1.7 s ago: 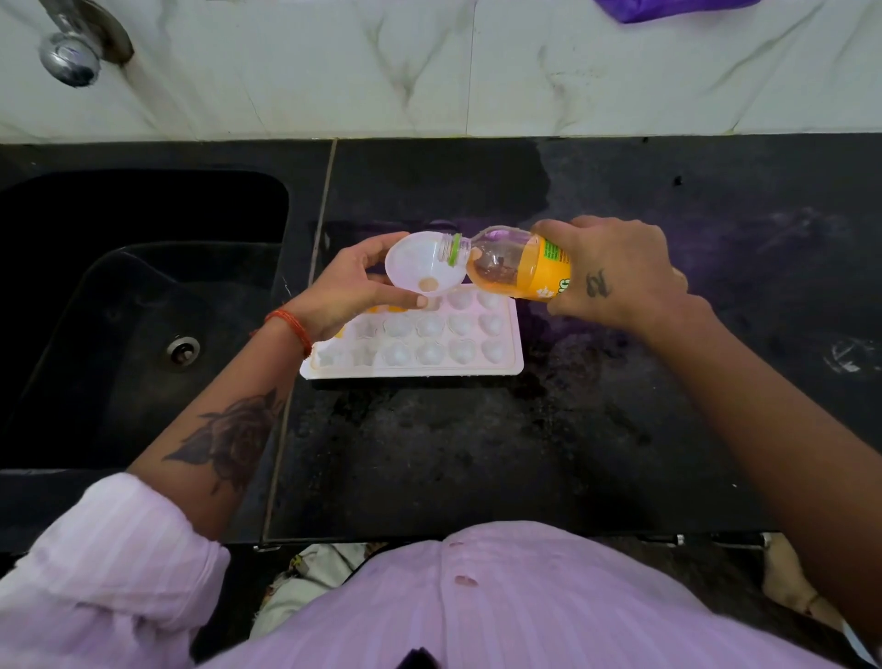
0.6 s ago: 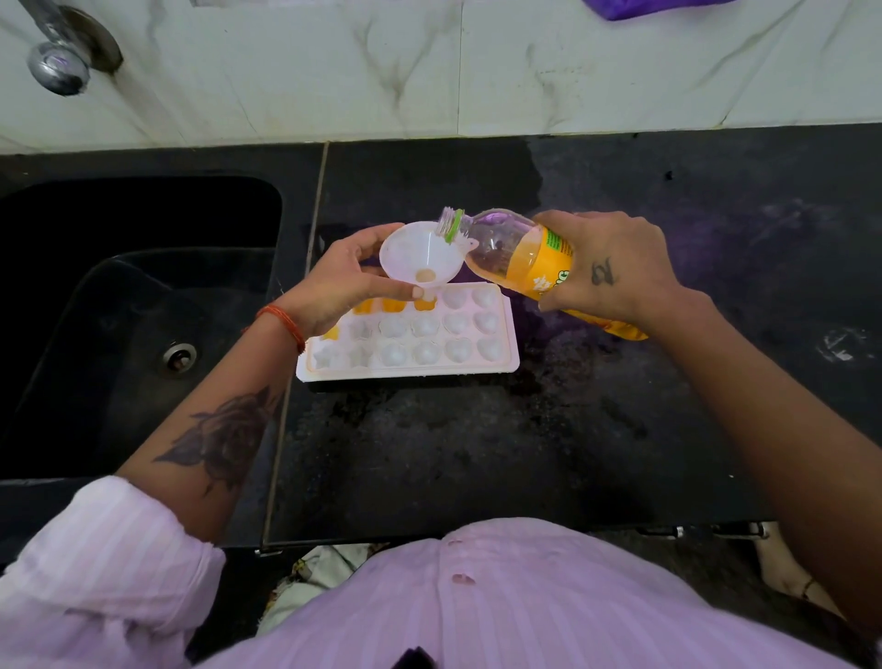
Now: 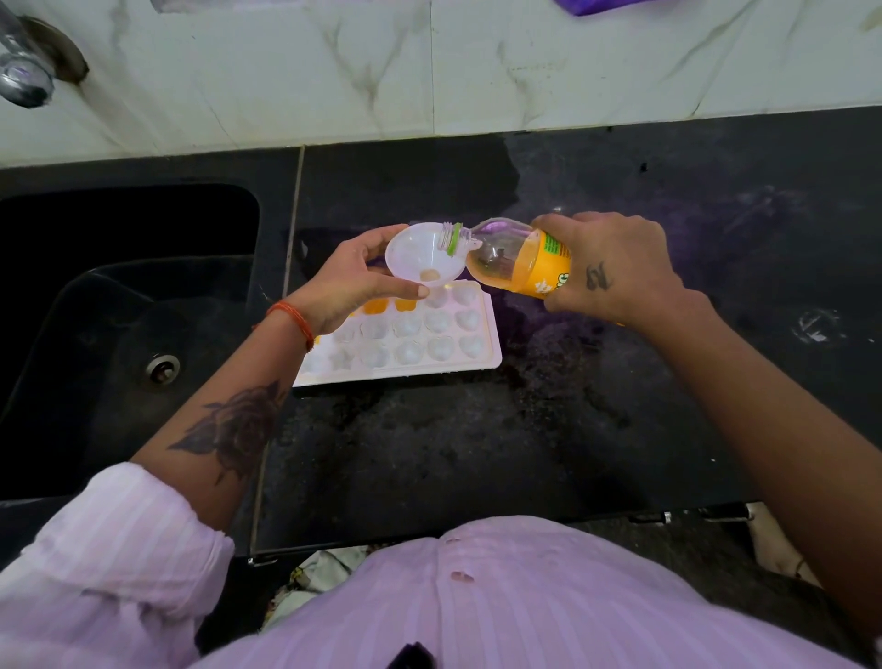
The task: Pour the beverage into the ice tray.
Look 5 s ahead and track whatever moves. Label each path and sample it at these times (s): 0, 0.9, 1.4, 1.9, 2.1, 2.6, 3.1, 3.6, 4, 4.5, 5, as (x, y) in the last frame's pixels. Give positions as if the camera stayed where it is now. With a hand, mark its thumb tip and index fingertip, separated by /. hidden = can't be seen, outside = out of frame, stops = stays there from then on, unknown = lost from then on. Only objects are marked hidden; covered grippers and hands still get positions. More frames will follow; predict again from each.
white plastic funnel: (426, 255) (430, 257) (440, 248) (459, 255) (463, 256) (463, 257) (464, 252) (411, 244) (297, 273) (277, 299) (286, 298)
clear plastic soda bottle with orange label: (554, 268) (571, 265) (568, 277) (594, 275) (600, 276) (609, 272) (587, 284) (533, 275) (428, 290) (406, 310) (426, 301)
left hand: (423, 295)/(416, 235) (429, 296)/(424, 236) (435, 288)/(430, 225) (454, 291)/(449, 232) (459, 291)/(453, 235) (461, 290)/(456, 236) (460, 289)/(457, 231) (412, 291)/(402, 225) (295, 322)/(288, 255) (278, 343)/(268, 276) (287, 344)/(277, 277)
right hand: (538, 294)/(532, 220) (550, 286)/(542, 221) (547, 297)/(551, 215) (571, 298)/(569, 226) (576, 297)/(573, 228) (583, 290)/(582, 225) (562, 310)/(569, 227) (503, 306)/(514, 215) (406, 321)/(405, 230) (387, 340)/(380, 254) (404, 322)/(389, 251)

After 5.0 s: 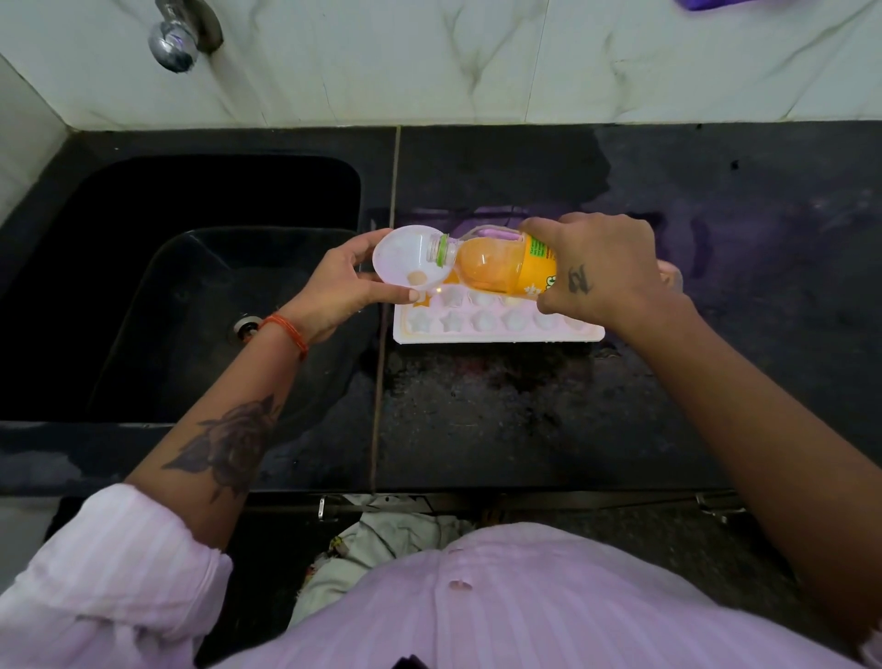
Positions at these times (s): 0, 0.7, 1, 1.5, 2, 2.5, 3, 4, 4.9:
white plastic funnel: (415, 258) (413, 256) (417, 253) (443, 256) (447, 258) (448, 259) (458, 250) (484, 260) (495, 248)
clear plastic soda bottle with orange label: (554, 268) (553, 264) (547, 272) (582, 274) (592, 268) (592, 269) (590, 284) (630, 282) (624, 284)
left hand: (415, 300)/(404, 239) (416, 295)/(402, 237) (419, 293)/(405, 233) (444, 295)/(435, 237) (450, 292)/(440, 238) (453, 292)/(444, 237) (457, 287)/(449, 230) (482, 298)/(474, 238) (492, 286)/(487, 227)
right hand: (530, 286)/(522, 219) (527, 286)/(521, 218) (527, 296)/(528, 218) (557, 294)/(554, 222) (569, 279)/(561, 216) (565, 284)/(560, 218) (569, 304)/(577, 221) (593, 295)/(597, 232) (601, 304)/(614, 221)

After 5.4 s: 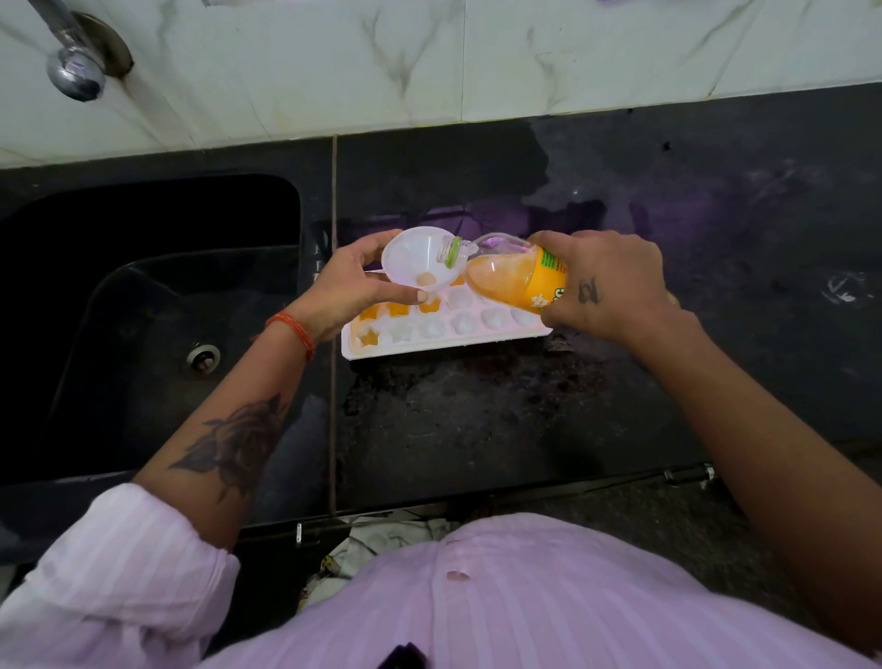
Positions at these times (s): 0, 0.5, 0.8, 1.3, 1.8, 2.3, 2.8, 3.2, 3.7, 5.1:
white plastic funnel: (423, 259) (419, 261) (418, 262) (424, 256) (451, 258) (453, 257) (454, 257) (454, 255) (469, 251) (488, 253)
clear plastic soda bottle with orange label: (557, 281) (561, 271) (563, 268) (556, 276) (591, 273) (601, 269) (602, 269) (590, 279) (599, 282) (636, 272)
left hand: (425, 298)/(416, 239) (421, 300)/(412, 241) (421, 300)/(410, 241) (426, 296)/(415, 235) (448, 297)/(445, 239) (453, 297)/(446, 239) (454, 294)/(448, 237) (453, 292)/(448, 235) (464, 289)/(462, 230) (485, 289)/(480, 233)
right hand: (539, 307)/(529, 230) (533, 289)/(526, 228) (533, 282)/(527, 224) (539, 301)/(531, 221) (565, 287)/(562, 219) (573, 282)/(568, 218) (574, 281)/(569, 217) (562, 295)/(562, 222) (580, 300)/(584, 218) (601, 283)/(605, 217)

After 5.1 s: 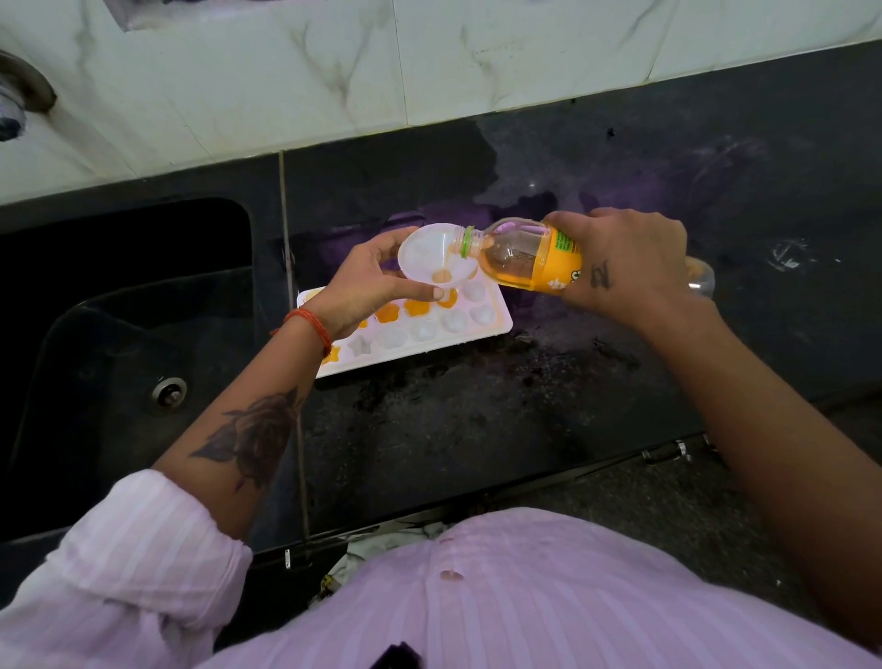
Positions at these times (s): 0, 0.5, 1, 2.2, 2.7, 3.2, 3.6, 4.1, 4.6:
white plastic funnel: (438, 257) (450, 246) (473, 249) (475, 246) (448, 248) (342, 288) (302, 309) stops
clear plastic soda bottle with orange label: (582, 262) (579, 271) (616, 266) (617, 264) (566, 279) (475, 292) (449, 303) (446, 298) (453, 291)
left hand: (438, 293)/(429, 238) (449, 283)/(441, 225) (472, 284)/(466, 229) (475, 279)/(467, 223) (448, 291)/(438, 228) (347, 336)/(334, 267) (311, 349)/(294, 285) (309, 358)/(288, 292) (310, 358)/(287, 294)
right hand: (550, 276)/(546, 210) (561, 293)/(563, 209) (584, 279)/(587, 214) (587, 282)/(590, 212) (548, 305)/(551, 217) (468, 322)/(453, 229) (438, 333)/(421, 242) (432, 323)/(407, 246) (435, 309)/(409, 243)

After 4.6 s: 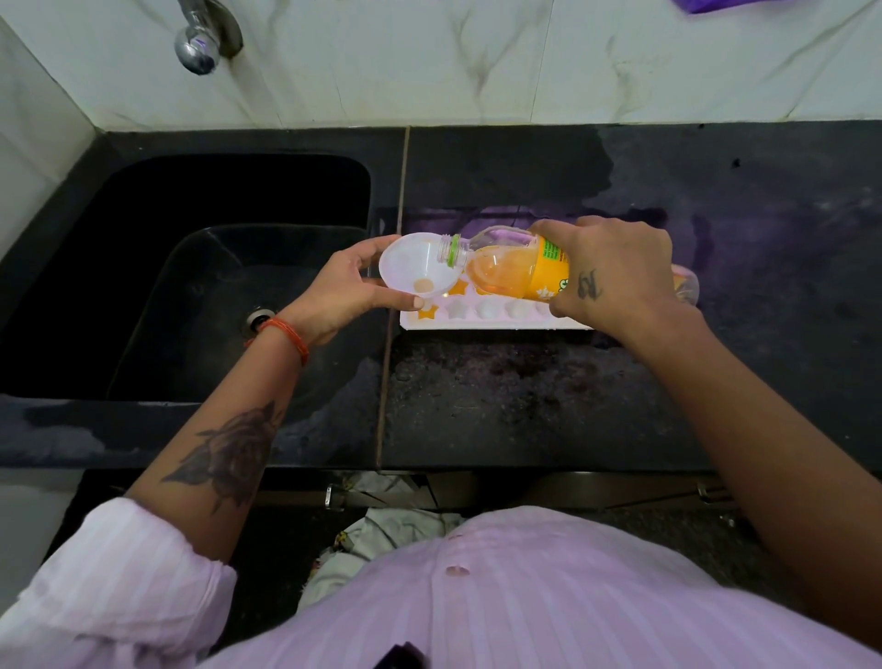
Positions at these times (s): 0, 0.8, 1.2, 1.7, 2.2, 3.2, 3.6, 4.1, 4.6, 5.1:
white plastic funnel: (420, 266) (425, 264) (420, 267) (418, 264) (442, 267) (461, 264) (486, 266) stops
clear plastic soda bottle with orange label: (568, 272) (574, 273) (570, 272) (563, 270) (585, 283) (600, 291) (637, 291) stops
left hand: (421, 305)/(410, 246) (426, 303)/(417, 244) (421, 309)/(411, 248) (419, 303)/(408, 243) (439, 311)/(434, 248) (459, 302)/(457, 243) (482, 306)/(475, 245) stops
right hand: (546, 285)/(537, 219) (551, 286)/(540, 218) (552, 279)/(536, 220) (540, 287)/(531, 224) (565, 301)/(555, 231) (578, 315)/(573, 237) (609, 304)/(607, 229) (609, 300)/(609, 227) stops

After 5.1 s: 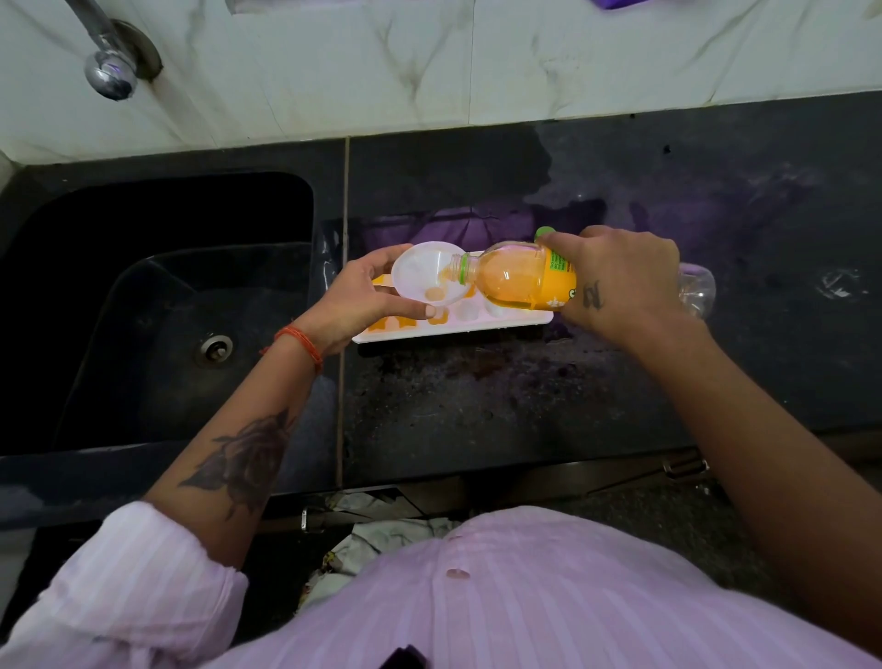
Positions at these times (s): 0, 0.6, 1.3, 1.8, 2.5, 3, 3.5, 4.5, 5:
white plastic funnel: (431, 274) (449, 269) (465, 277) (466, 276) (472, 264) (496, 265) (501, 268) (511, 254) (529, 264)
clear plastic soda bottle with orange label: (579, 280) (589, 289) (609, 286) (618, 284) (613, 290) (644, 291) (657, 284) (654, 285) (683, 286)
left hand: (431, 313)/(421, 253) (446, 309)/(440, 248) (463, 315)/(458, 256) (466, 316)/(459, 255) (468, 304)/(463, 243) (492, 304)/(488, 245) (498, 306)/(494, 247) (508, 290)/(501, 232) (525, 297)/(523, 243)
right hand: (549, 292)/(539, 222) (562, 305)/(565, 225) (572, 297)/(574, 225) (582, 293)/(578, 222) (583, 308)/(591, 233) (610, 305)/(613, 237) (624, 294)/(621, 229) (620, 300)/(630, 228) (645, 297)/(652, 228)

